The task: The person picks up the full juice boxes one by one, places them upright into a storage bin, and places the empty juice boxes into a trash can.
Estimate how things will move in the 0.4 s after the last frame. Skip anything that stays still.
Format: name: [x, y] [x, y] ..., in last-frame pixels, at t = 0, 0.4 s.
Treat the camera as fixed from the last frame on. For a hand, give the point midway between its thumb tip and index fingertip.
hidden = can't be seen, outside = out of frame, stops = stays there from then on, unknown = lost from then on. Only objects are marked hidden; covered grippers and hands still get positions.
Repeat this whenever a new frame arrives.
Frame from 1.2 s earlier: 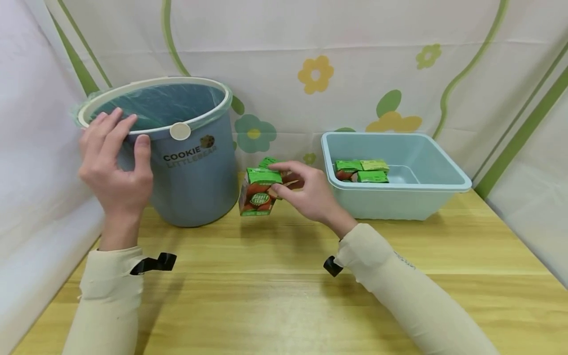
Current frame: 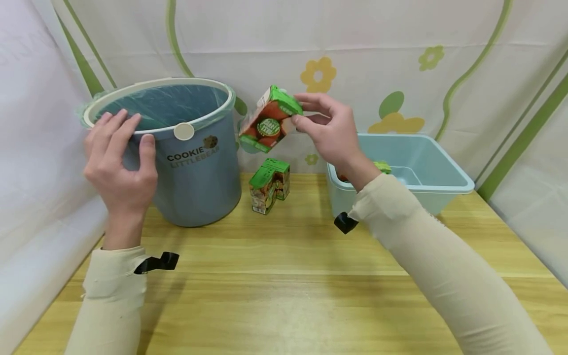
red and green juice box: [269, 119] [262, 92]
right hand: [292, 106] [290, 82]

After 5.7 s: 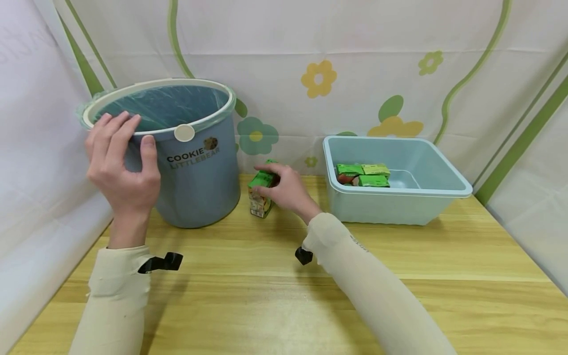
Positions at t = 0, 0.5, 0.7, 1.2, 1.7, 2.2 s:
green pineapple juice box: [260, 195] [262, 201] [262, 201] [257, 195] [250, 170] [251, 146]
right hand: [252, 178] [251, 188] [254, 190] [256, 183] [258, 156] [265, 131]

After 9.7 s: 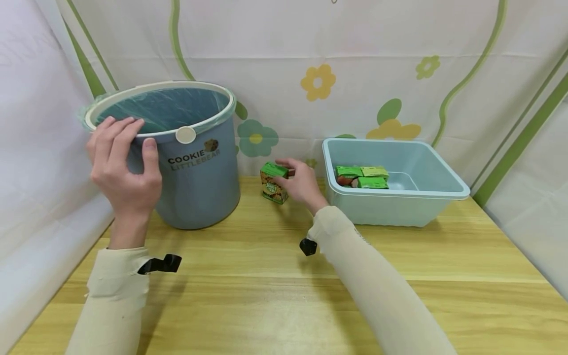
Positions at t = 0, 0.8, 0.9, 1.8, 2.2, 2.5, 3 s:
green pineapple juice box: [274, 183] [271, 182] [271, 180] [263, 151] [263, 134] [263, 119] [259, 85]
right hand: [273, 169] [275, 167] [275, 166] [275, 138] [278, 123] [280, 109] [274, 81]

